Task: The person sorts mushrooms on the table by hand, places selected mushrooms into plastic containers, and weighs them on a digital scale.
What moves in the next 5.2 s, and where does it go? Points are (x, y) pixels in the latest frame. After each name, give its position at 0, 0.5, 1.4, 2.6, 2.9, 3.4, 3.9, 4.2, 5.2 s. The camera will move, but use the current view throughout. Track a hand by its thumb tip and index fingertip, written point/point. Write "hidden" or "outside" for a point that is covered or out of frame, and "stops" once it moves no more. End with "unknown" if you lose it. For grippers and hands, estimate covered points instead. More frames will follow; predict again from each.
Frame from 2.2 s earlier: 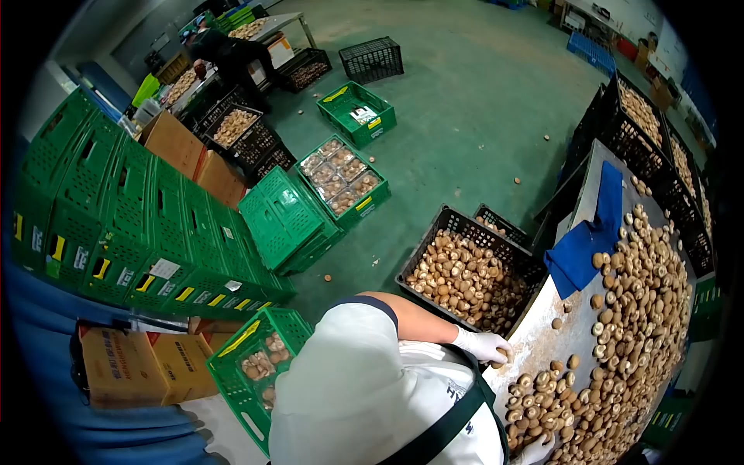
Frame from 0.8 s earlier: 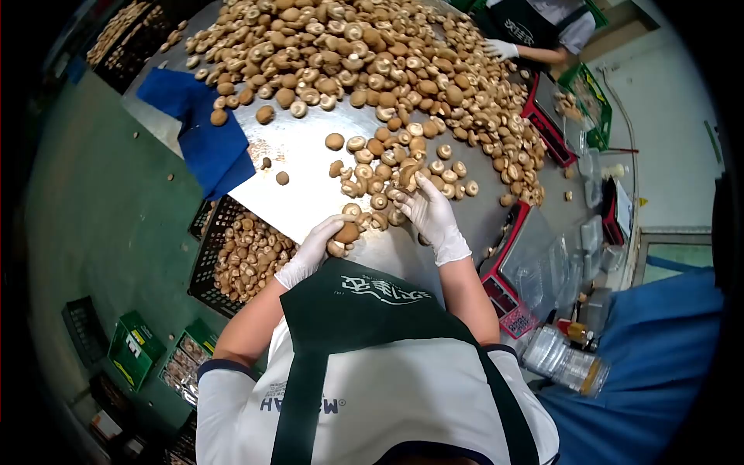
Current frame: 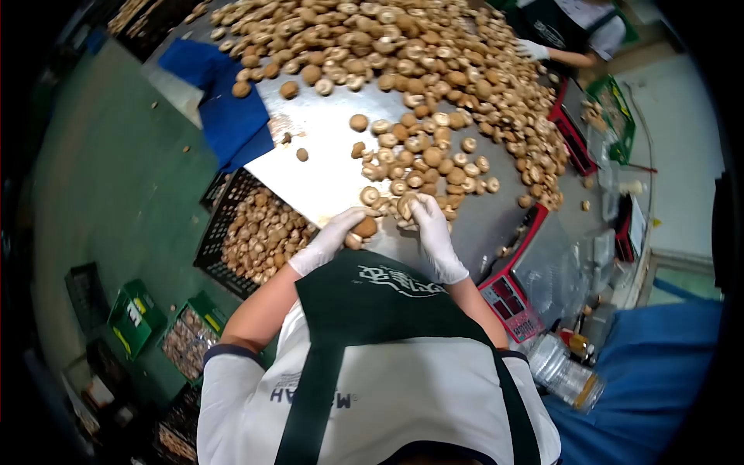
handful of brown mushrooms: (362, 231) (280, 228) (308, 236) (323, 253) (339, 254) (353, 282) (337, 243) (317, 218) (363, 193)
left hand: (366, 212)/(378, 213) (269, 214)/(283, 218) (300, 218)/(306, 216) (317, 237)/(323, 240) (337, 237)/(342, 243) (353, 273)/(354, 273) (337, 227)/(344, 228) (316, 197)/(326, 201) (365, 182)/(375, 182)
right hand: (413, 202)/(411, 202) (367, 234)/(362, 220) (401, 233)/(394, 222) (430, 193)/(429, 182) (430, 198)/(428, 186) (419, 209)/(419, 195) (465, 201)/(461, 195) (482, 141)/(482, 129) (418, 196)/(432, 180)

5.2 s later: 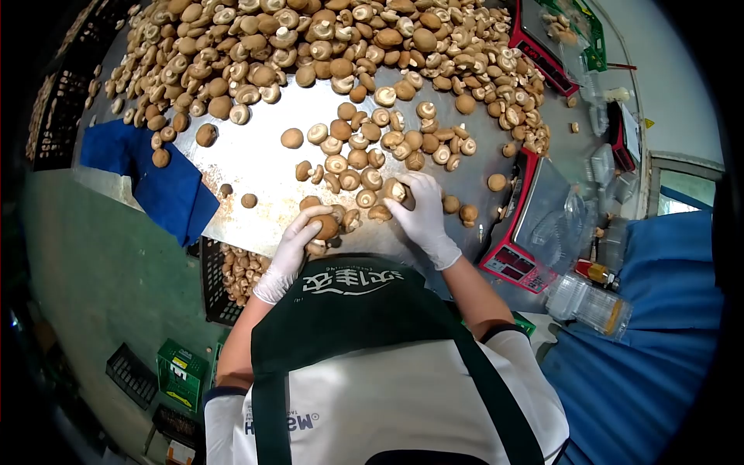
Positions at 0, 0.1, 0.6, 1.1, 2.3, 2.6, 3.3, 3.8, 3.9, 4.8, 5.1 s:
handful of brown mushrooms: (322, 231) (332, 231) (298, 236) (292, 232) (322, 244) (329, 245) (332, 227) (324, 222) (293, 226) (203, 277) (250, 258)
left hand: (319, 220)/(332, 210) (319, 213)/(339, 208) (276, 210)/(303, 220) (268, 210)/(295, 211) (309, 224)/(331, 215) (324, 229)/(338, 210) (335, 225)/(336, 196) (325, 220)/(324, 193) (291, 221)/(289, 196) (188, 268)/(193, 260) (237, 247)/(246, 234)
right hand: (385, 204)/(394, 180) (359, 219)/(367, 188) (501, 164)/(504, 155) (430, 147)/(442, 129) (412, 181)/(410, 172) (405, 194)/(413, 181) (422, 134)/(421, 109) (410, 135)/(406, 115) (414, 142)/(409, 123) (408, 132)/(405, 121) (337, 56)/(344, 39)

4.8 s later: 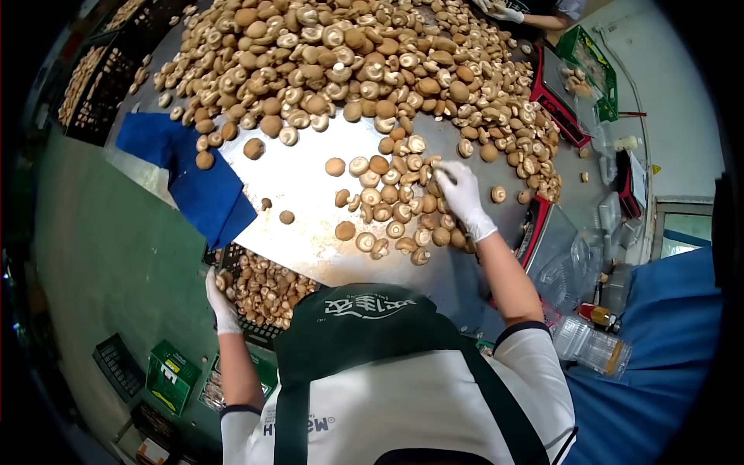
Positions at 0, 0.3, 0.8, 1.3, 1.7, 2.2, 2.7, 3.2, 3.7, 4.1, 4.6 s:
handful of brown mushrooms: (223, 282) (280, 273) (325, 247) (329, 246) (318, 248) (322, 234) (325, 228) (324, 219) (300, 232) (290, 237) (323, 235)
small handful of brown mushrooms: hidden hidden hidden hidden hidden hidden hidden hidden hidden (371, 131) (366, 145)
left hand: (210, 271)/(215, 265) (272, 256)/(281, 247) (323, 238)/(327, 225) (317, 224)/(324, 208) (299, 232)/(318, 225) (299, 229)/(318, 224) (301, 230)/(315, 220) (319, 255)/(298, 220) (290, 262)/(267, 232) (289, 264)/(260, 238) (321, 238)/(312, 221)
right hand: (439, 174)/(437, 164) (385, 98)/(391, 83) (400, 144)/(407, 128) (365, 154)/(364, 139) (336, 127)/(338, 107) (316, 119)/(305, 93) (336, 129)/(328, 99) (329, 137)/(317, 117) (338, 130)/(332, 116) (365, 129)/(369, 105) (364, 153)/(362, 126)

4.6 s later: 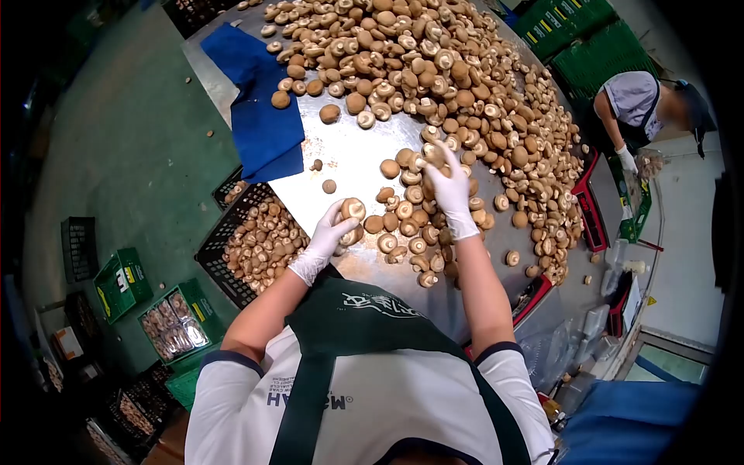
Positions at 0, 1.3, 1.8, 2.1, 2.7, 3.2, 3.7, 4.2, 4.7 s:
handful of brown mushrooms: (350, 221) (474, 286) (542, 364) (537, 361) (537, 350) (541, 356) (541, 356) hidden hidden
small handful of brown mushrooms: (434, 160) (541, 348) (551, 380) (548, 372) (542, 378) hidden hidden hidden hidden
left hand: (356, 218)/(353, 201) (507, 289)/(520, 304) (548, 375)/(561, 362) (549, 369)/(555, 361) (545, 389)/(568, 372) (371, 281)/(363, 255) (306, 293)/(305, 277) (287, 247)/(287, 233) (291, 244)/(293, 230)
right hand: (429, 166)/(438, 143) (549, 353)/(552, 323) (545, 379)/(562, 371) (544, 375)/(558, 366) (547, 375)/(557, 368) (543, 347)/(562, 336) (431, 179)/(441, 157) (415, 117)/(423, 101) (427, 138)/(433, 126)

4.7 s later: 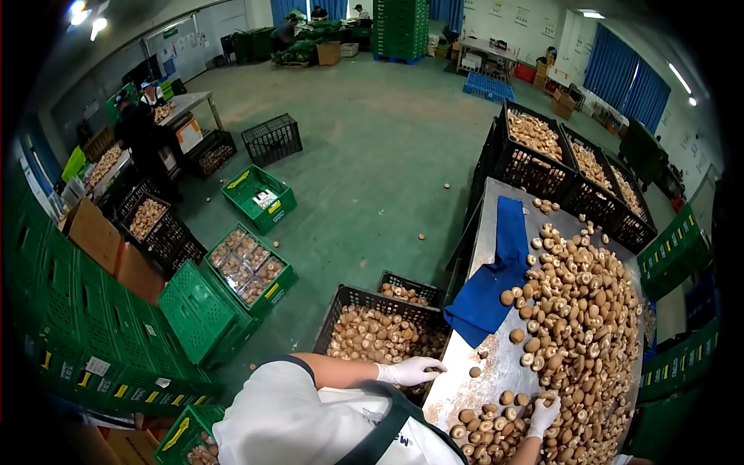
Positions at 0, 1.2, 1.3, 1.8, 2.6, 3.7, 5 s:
handful of brown mushrooms: hidden (477, 399) (477, 397) (475, 396) (475, 397) (435, 387) (422, 331)
left hand: (438, 375)/(444, 370) (483, 396)/(491, 398) (485, 389)/(490, 395) (483, 387)/(488, 395) (482, 389)/(488, 394) (449, 364)/(449, 385) (425, 306)/(445, 314)
right hand: (540, 401)/(550, 396) (550, 390)/(560, 380) (567, 368)/(579, 359) (542, 402)/(553, 396) (533, 346)/(540, 335) (448, 381)/(459, 363) (492, 387)/(499, 376)

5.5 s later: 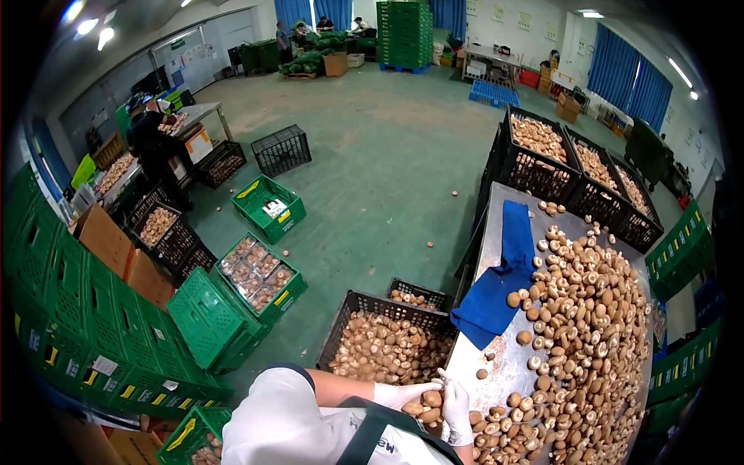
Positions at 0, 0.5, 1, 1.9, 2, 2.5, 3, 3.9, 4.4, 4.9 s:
handful of brown mushrooms: (424, 407) (428, 413) (442, 410) (444, 394) (442, 390) (436, 389) (437, 387) hidden hidden hidden
few brown mushrooms: hidden hidden hidden (557, 363) (565, 362) (526, 333) (478, 386) hidden hidden hidden
left hand: (440, 389)/(437, 404) (445, 395)/(452, 413) (454, 391)/(457, 413) (453, 374)/(463, 391) (450, 370)/(461, 388) (443, 372)/(451, 388) (450, 369)/(456, 380) unknown
right hand: (446, 382)/(441, 371) (467, 393)/(475, 374) (541, 382)/(553, 369) (557, 359)/(565, 355) (569, 357)/(571, 349) (520, 335)/(526, 330) (482, 378)/(491, 372) unknown

